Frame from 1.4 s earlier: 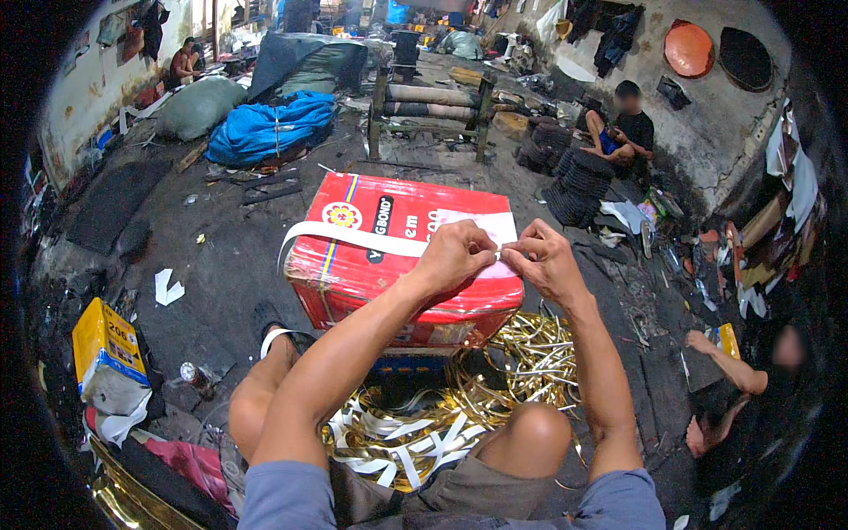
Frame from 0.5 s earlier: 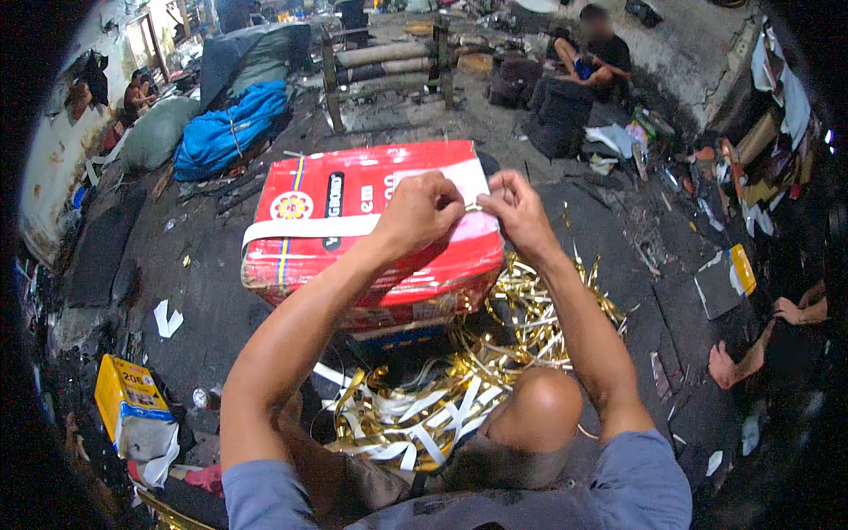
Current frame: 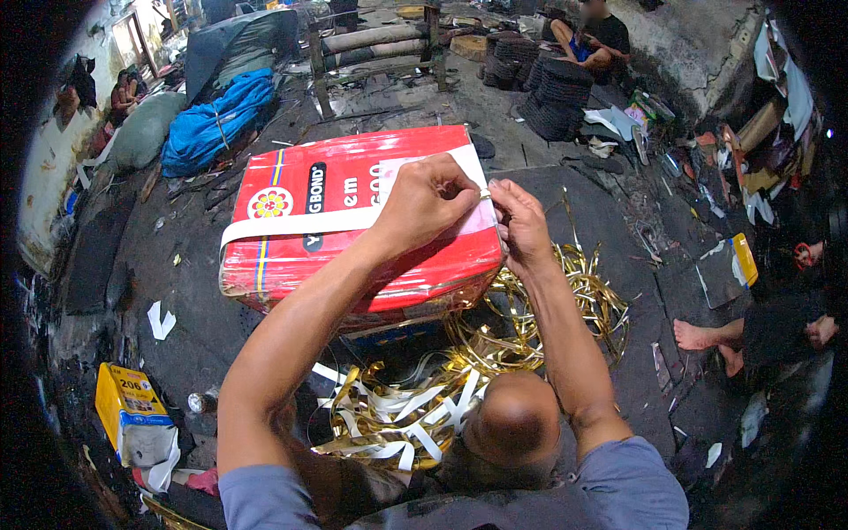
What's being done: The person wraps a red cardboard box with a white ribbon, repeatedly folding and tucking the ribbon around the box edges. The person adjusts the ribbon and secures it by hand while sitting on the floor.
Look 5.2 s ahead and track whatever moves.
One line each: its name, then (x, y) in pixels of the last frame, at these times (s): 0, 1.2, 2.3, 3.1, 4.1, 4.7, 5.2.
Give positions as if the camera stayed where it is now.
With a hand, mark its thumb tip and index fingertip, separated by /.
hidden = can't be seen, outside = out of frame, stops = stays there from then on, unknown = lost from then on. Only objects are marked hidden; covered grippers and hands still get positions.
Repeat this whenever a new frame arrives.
white and gold ribbon strip: (329, 223) (490, 192) (621, 295) (521, 315) hidden hidden hidden
white and gold ribbon strip: hidden hidden hidden hidden hidden (469, 342) (299, 233)
left hand: (474, 193)/(470, 193) (480, 188)/(478, 188) (566, 322)/(552, 332) (404, 363)/(402, 361) (458, 410)/(442, 408) (352, 371)/(346, 376) (416, 203)/(415, 173)
right hand: (492, 185)/(492, 199) (471, 253)/(467, 257) (683, 207)/(671, 216) (625, 262)/(632, 264) (532, 334)/(533, 319) (559, 312)/(551, 311) (462, 201)/(465, 192)

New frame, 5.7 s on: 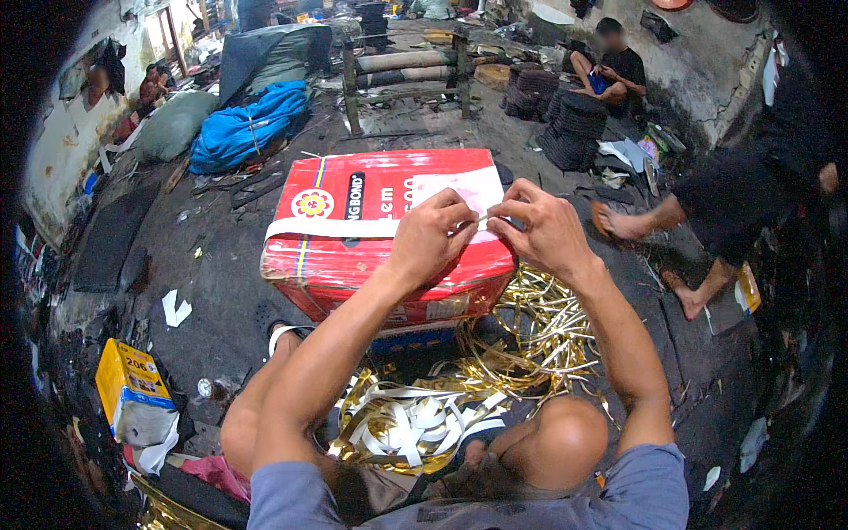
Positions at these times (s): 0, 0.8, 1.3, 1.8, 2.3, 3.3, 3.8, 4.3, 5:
white and gold ribbon strip: (347, 228) (345, 228) (339, 228) (348, 232) (360, 230) (483, 260) (491, 270) (495, 287) (610, 344)
left hand: (473, 226)/(473, 219) (474, 221)/(470, 219) (481, 216)/(476, 213) (496, 214)/(492, 216) (500, 213)/(495, 216) (487, 215)/(485, 215) (485, 216)/(490, 214) (487, 224)/(499, 209) (436, 396)/(427, 378)
right hand: (494, 227)/(498, 216) (493, 220)/(494, 214) (492, 207)/(507, 215) (510, 206)/(512, 222) (505, 176)/(514, 194) (479, 301)/(478, 302) (492, 316)/(495, 321) (503, 319)/(510, 324) (628, 334)/(628, 338)

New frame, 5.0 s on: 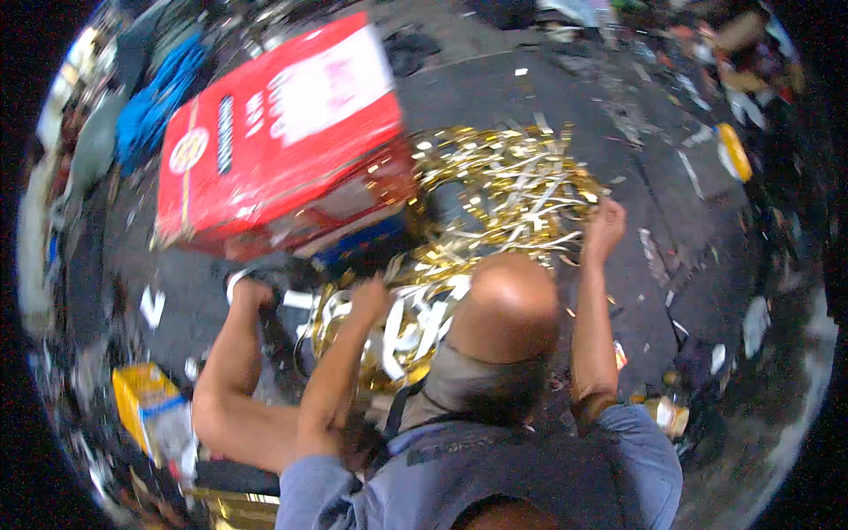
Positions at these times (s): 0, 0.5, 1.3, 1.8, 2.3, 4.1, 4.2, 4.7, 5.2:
white and gold ribbon strip: hidden (421, 263) (368, 267) (322, 245) (305, 276) (239, 161) (218, 164) (229, 160) (231, 152)
left hand: (402, 297)/(389, 279) (389, 294)/(380, 272) (326, 297)/(330, 284) (265, 270)/(257, 257) (353, 257)/(352, 268) (196, 219)/(200, 225) (140, 242)/(139, 241) (358, 96)/(354, 82) (359, 100)/(359, 95)
right hand: (599, 197)/(599, 201) (501, 248)/(488, 199) (414, 265)/(390, 205) (442, 214)/(448, 216) (372, 203)/(365, 258) (441, 55)/(437, 45) (381, 65)/(382, 59) (366, 88)/(373, 74) (377, 99)/(381, 88)

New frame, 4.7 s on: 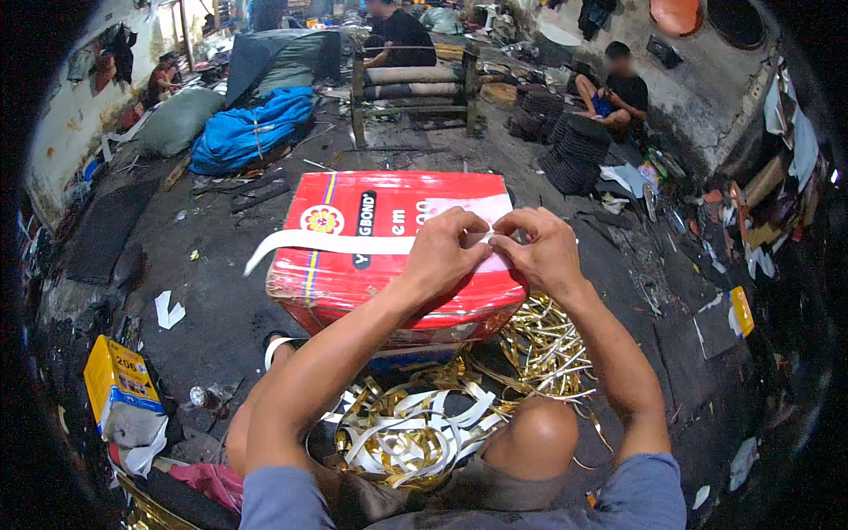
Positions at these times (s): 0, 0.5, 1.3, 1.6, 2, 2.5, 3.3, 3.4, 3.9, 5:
white and gold ribbon strip: (355, 244) (364, 240) (359, 240) (358, 242) (372, 250) (378, 249) (516, 246) (499, 250) (496, 293) (511, 236)
left hand: (489, 245)/(486, 231) (488, 249)/(486, 244) (481, 240)/(477, 238) (491, 238)/(487, 235) (510, 240)/(506, 239) (512, 236)/(506, 239) (514, 240)/(512, 239) (506, 241)/(505, 240) (508, 243)/(514, 241) (496, 247)/(502, 243)
right hand: (497, 242)/(503, 231) (505, 255)/(508, 246) (496, 242)/(502, 231) (511, 224)/(517, 240) (525, 233)/(524, 248) (513, 201)/(520, 218) (486, 305)/(482, 308) (479, 315)/(477, 317) (478, 339)/(480, 344) (514, 205)/(513, 216)

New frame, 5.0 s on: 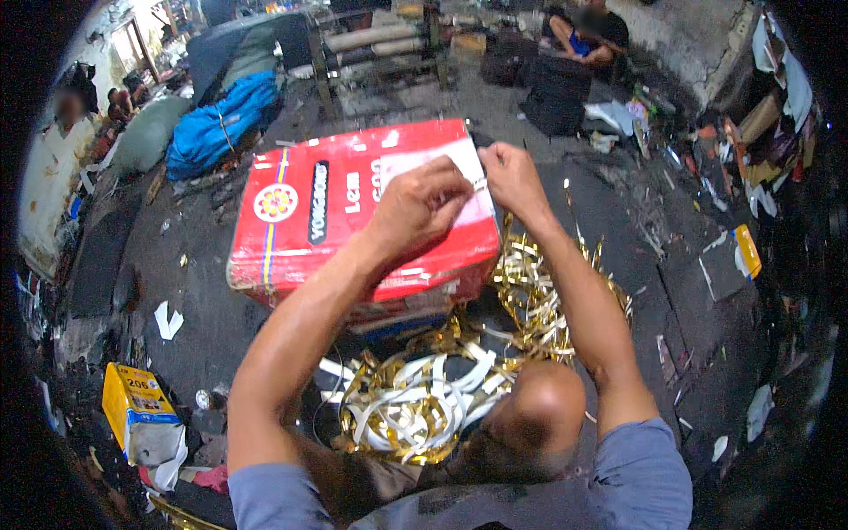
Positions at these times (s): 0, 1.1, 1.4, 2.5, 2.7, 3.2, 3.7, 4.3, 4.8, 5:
white and gold ribbon strip: hidden (430, 361) (504, 350) (362, 245) (326, 218) (316, 224) (314, 222) (315, 219) stops
left hand: (460, 199)/(466, 194) (474, 234)/(479, 211) (519, 376)/(527, 266) (281, 287)/(282, 290) (207, 231)/(202, 221) (454, 198)/(450, 183) (459, 204)/(458, 194) (457, 195)/(454, 192) stops
right hand: (480, 151)/(482, 162) (447, 359)/(455, 366) (479, 336)/(473, 334) (519, 200)/(522, 206) (476, 191)/(475, 183) (464, 194)/(467, 176) (474, 207)/(472, 193) (477, 191)/(476, 182) (476, 184)/(477, 171) (483, 163)/(488, 176)

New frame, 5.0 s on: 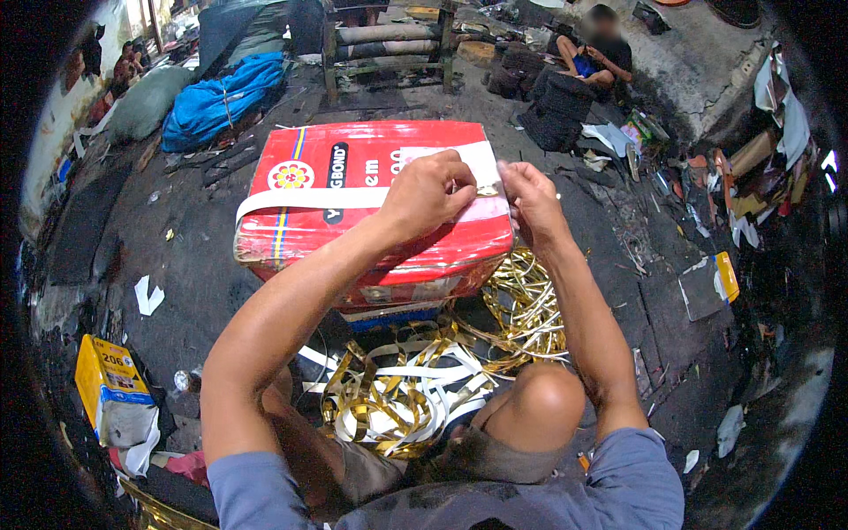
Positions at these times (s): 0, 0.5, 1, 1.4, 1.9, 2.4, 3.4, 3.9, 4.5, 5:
white and gold ribbon strip: (331, 199) (341, 197) (350, 196) (352, 208) (484, 205) (482, 236) (521, 273) (550, 309) hidden hidden
white and gold ribbon strip: hidden hidden hidden hidden hidden hidden hidden hidden (503, 316) (361, 205)
left hand: (472, 189)/(469, 187) (483, 186)/(479, 188) (493, 182)/(486, 187) (482, 183)/(479, 184) (487, 186)/(485, 187) (492, 185)/(490, 185) (499, 202)/(504, 170) (460, 360)/(454, 347) (500, 340)/(491, 311) (281, 181)/(280, 148)
right hand: (497, 165)/(500, 178) (501, 178)/(498, 193) (495, 139)/(499, 161) (471, 200)/(463, 206) (453, 274)/(453, 278) (471, 295)/(473, 299) (507, 305)/(510, 306) (571, 306)/(566, 308) (509, 330)/(496, 307) (469, 201)/(470, 202)

